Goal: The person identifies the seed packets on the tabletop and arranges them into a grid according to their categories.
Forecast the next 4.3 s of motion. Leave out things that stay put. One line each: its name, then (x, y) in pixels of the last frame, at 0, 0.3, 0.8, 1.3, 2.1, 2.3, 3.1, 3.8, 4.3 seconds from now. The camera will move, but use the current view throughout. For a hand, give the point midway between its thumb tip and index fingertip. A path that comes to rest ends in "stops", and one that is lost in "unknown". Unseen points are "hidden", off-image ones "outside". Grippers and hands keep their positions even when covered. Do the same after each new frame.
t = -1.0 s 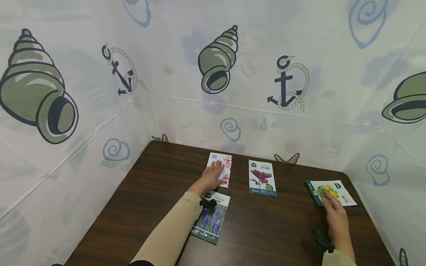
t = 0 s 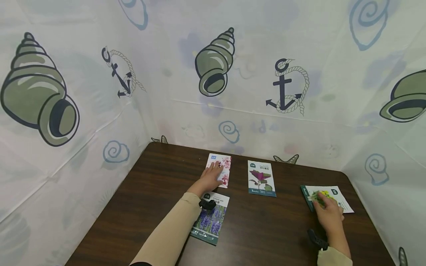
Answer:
seed packet with yellow flowers: (327, 199) (320, 197) (315, 204) (311, 208) (307, 215) (304, 219) (294, 230) (281, 232) (272, 234)
right hand: (310, 196) (305, 198) (302, 206) (300, 206) (296, 212) (293, 216) (282, 224) (269, 227) (260, 229)

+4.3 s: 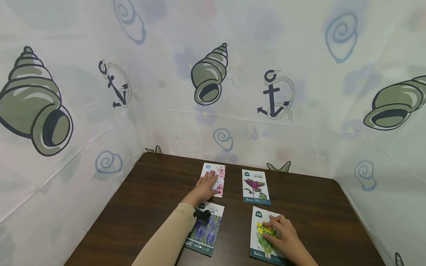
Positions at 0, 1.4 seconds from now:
seed packet with yellow flowers: (268, 235) (253, 238)
right hand: (257, 231) (244, 235)

